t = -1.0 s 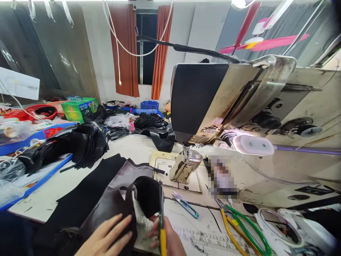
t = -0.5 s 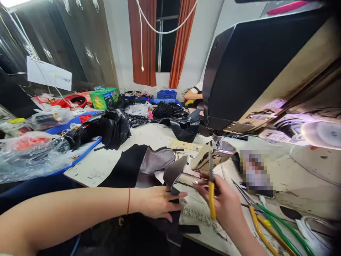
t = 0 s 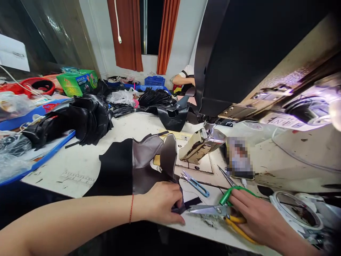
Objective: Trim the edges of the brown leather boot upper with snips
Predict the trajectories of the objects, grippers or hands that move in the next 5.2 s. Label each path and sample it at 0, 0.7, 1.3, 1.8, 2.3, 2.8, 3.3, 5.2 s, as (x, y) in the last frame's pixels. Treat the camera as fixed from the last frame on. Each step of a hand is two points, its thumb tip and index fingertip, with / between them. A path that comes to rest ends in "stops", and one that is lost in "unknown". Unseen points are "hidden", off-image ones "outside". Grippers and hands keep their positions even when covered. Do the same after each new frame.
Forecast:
large scissors with green and yellow handles: (224, 210) (211, 197) (209, 199) (208, 195) (207, 197) (208, 199) (207, 201) (200, 215)
left hand: (184, 229)/(177, 207) (179, 208)/(179, 209) (180, 206)/(179, 208) (181, 210)/(179, 210) (186, 217)/(182, 207) (189, 213)/(184, 208) (192, 210)/(185, 205) (191, 181)/(184, 183)
right hand: (233, 208)/(233, 210) (218, 191)/(215, 190) (218, 196)/(216, 194) (211, 189)/(211, 190) (212, 191)/(213, 192) (215, 194)/(212, 194) (216, 197)/(211, 196) (212, 214)/(204, 216)

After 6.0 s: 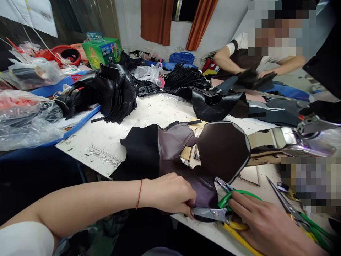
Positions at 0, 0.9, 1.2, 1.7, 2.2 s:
brown and black leather boot upper: (176, 162) (175, 161) (174, 161) (174, 157) (172, 153)
large scissors with green and yellow handles: (224, 215) (214, 210) (211, 209) (202, 210) (193, 212)
left hand: (193, 221)/(186, 207) (194, 204)/(185, 200) (196, 207)/(185, 198) (198, 190)/(185, 185) (193, 176)/(185, 175)

